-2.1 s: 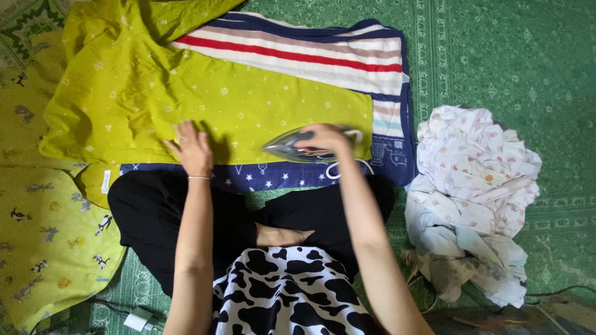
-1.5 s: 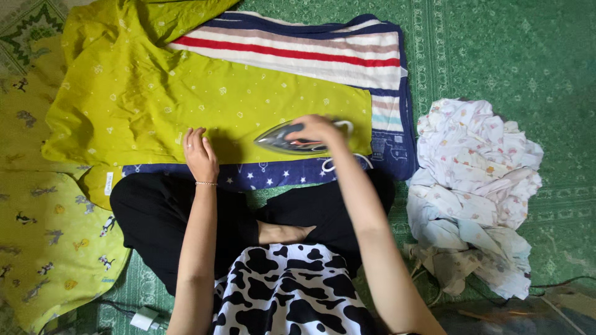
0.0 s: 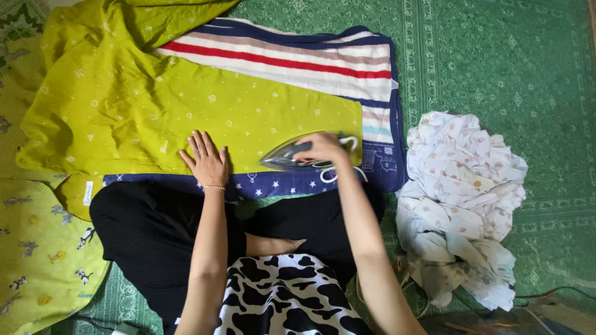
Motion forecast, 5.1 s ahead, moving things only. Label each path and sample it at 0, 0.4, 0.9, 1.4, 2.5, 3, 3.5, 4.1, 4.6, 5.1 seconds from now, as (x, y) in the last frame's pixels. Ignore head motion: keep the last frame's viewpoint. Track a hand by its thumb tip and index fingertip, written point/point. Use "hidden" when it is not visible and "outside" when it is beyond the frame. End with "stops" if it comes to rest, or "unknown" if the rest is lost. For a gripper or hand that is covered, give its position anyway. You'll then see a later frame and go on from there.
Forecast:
gray electric iron: (302, 155) (309, 154) (323, 154) (224, 157) (242, 161) (206, 162) (278, 150) (224, 142) (209, 132) (292, 131)
left hand: (224, 147)/(202, 132) (214, 145)/(189, 132) (191, 148)/(174, 138) (133, 156)/(127, 148) (143, 168)/(112, 143) (135, 167)/(110, 141) (135, 159)/(134, 144) (143, 130)/(147, 121) (188, 152)/(193, 141) (196, 153)/(164, 135)
right hand: (296, 161)/(298, 148) (304, 162)/(306, 151) (319, 154)/(325, 145) (213, 158)/(223, 147) (231, 161)/(244, 158) (194, 168)/(206, 155) (267, 143)/(282, 133) (210, 139)/(224, 130) (198, 124)/(212, 114) (287, 117)/(301, 118)

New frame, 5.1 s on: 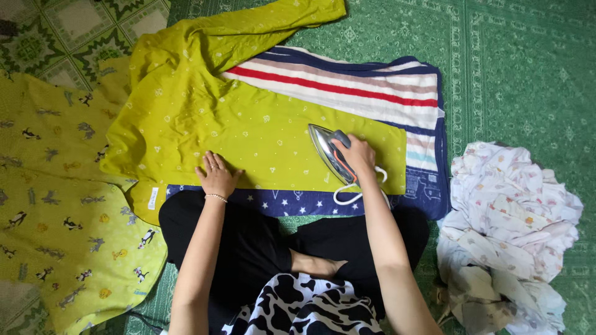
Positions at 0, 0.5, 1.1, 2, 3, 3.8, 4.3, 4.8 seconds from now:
gray electric iron: (335, 154) (266, 125) (296, 131) (263, 113) (356, 140) (280, 121) (342, 133) (395, 147)
left hand: (241, 170)/(214, 153) (251, 163)/(231, 142) (265, 155)/(242, 138) (262, 149)/(244, 135) (260, 151)/(244, 135) (267, 153)/(251, 133) (274, 160)/(261, 139) (273, 159)/(260, 138)
right hand: (331, 140)/(344, 141) (253, 115)/(269, 111) (286, 121)/(305, 121) (252, 102)/(270, 101) (356, 125)/(369, 132) (272, 114)/(287, 106) (338, 124)/(353, 119) (399, 132)/(411, 143)

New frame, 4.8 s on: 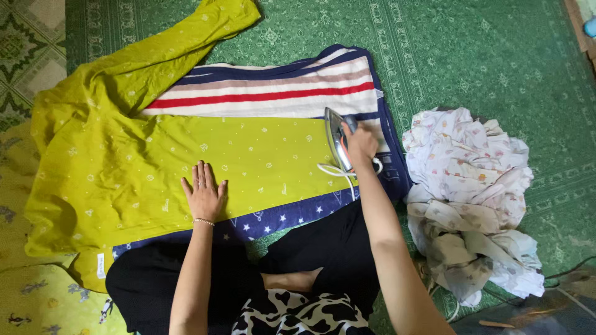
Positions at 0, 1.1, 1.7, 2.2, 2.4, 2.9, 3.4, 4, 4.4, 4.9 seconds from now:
gray electric iron: (343, 140) (209, 163) (242, 159) (262, 161) (222, 161) (185, 161) (274, 151) (228, 140) (189, 134) (220, 135)
left hand: (224, 181)/(205, 164) (153, 184)/(141, 174) (187, 182)/(162, 174) (166, 186)/(146, 178) (161, 189)/(140, 182) (175, 182)/(145, 176) (179, 181)/(149, 172) (181, 184)/(150, 174) (189, 183)/(158, 170) (202, 174)/(178, 162)
right hand: (342, 125)/(357, 133) (191, 155)/(211, 151) (229, 149)/(247, 143) (250, 152)/(264, 152) (210, 156)/(224, 143) (169, 156)/(187, 143) (264, 140)/(282, 135) (213, 135)/(233, 123) (172, 129)/(190, 116) (206, 126)/(227, 115)

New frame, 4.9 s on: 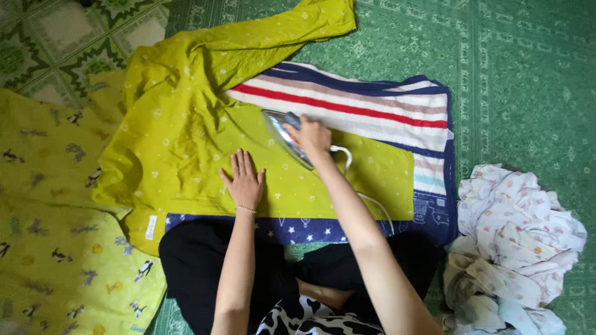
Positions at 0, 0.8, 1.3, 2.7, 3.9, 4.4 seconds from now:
gray electric iron: (292, 138) (268, 128) (332, 150) (261, 143) (222, 168) (277, 178)
left hand: (262, 170)/(244, 153) (251, 166)/(229, 152) (234, 170)/(205, 160) (209, 187)/(185, 167) (161, 192)/(128, 193) (152, 200)/(139, 186)
right hand: (282, 126)/(302, 120) (257, 115)/(276, 107) (325, 137)/(344, 140) (251, 129)/(271, 125) (209, 162)/(226, 148) (267, 170)/(284, 162)

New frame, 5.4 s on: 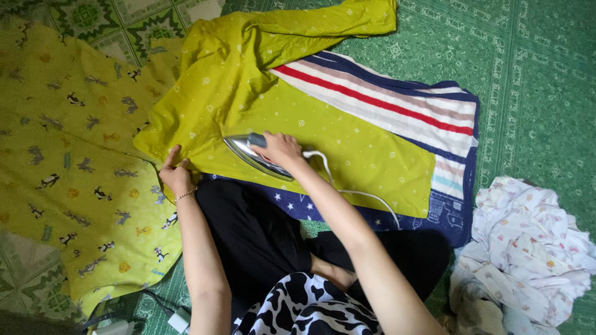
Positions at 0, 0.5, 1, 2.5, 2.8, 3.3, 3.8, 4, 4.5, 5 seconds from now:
gray electric iron: (260, 155) (320, 187) (265, 164) (247, 160) (290, 160) (329, 156) (267, 118) (275, 121) (355, 141) (426, 154)
left hand: (188, 160)/(177, 146) (185, 159)/(175, 145) (185, 156)/(175, 143) (182, 159)/(173, 145) (182, 158)/(172, 144) (178, 155)/(163, 140) (181, 157)/(165, 143) (182, 157)/(166, 143) (183, 154)/(166, 138) (293, 168)/(287, 140)
right hand: (251, 147)/(265, 135) (313, 188)/(325, 173) (253, 166)/(266, 147) (233, 155)/(249, 142) (281, 150)/(298, 146) (324, 146)/(338, 144) (255, 110)/(273, 107) (264, 112)/(283, 112) (351, 129)/(368, 130) (435, 152)/(434, 150)

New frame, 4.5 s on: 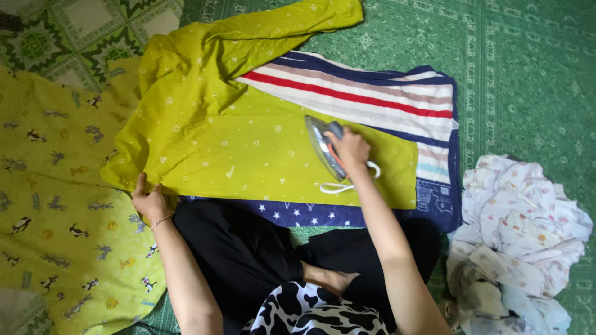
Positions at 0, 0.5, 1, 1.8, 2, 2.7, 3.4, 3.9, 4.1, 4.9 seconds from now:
gray electric iron: (330, 147) (406, 151) (473, 161) (458, 168) stops
lime-green patterned pants: (228, 122) (228, 122) (228, 122) (241, 128) (255, 131) (245, 105) (288, 110) (279, 108) stops
left hand: (159, 182)/(139, 169) (273, 181)/(263, 154) (338, 200)/(347, 188) (352, 189)/(366, 177) (331, 181)/(342, 169) (177, 126)/(177, 117) (277, 227)/(279, 210) (230, 170)/(210, 169) (233, 168)/(233, 164) (240, 169)/(243, 165)
right hand: (325, 134)/(343, 133) (412, 146)/(412, 144) (437, 168)/(447, 155) (370, 181)/(367, 164) (428, 172)/(423, 159) (451, 121)/(453, 122) (492, 111)/(494, 103) (353, 155)/(361, 153) (336, 155)/(332, 154) (289, 180)/(290, 180)

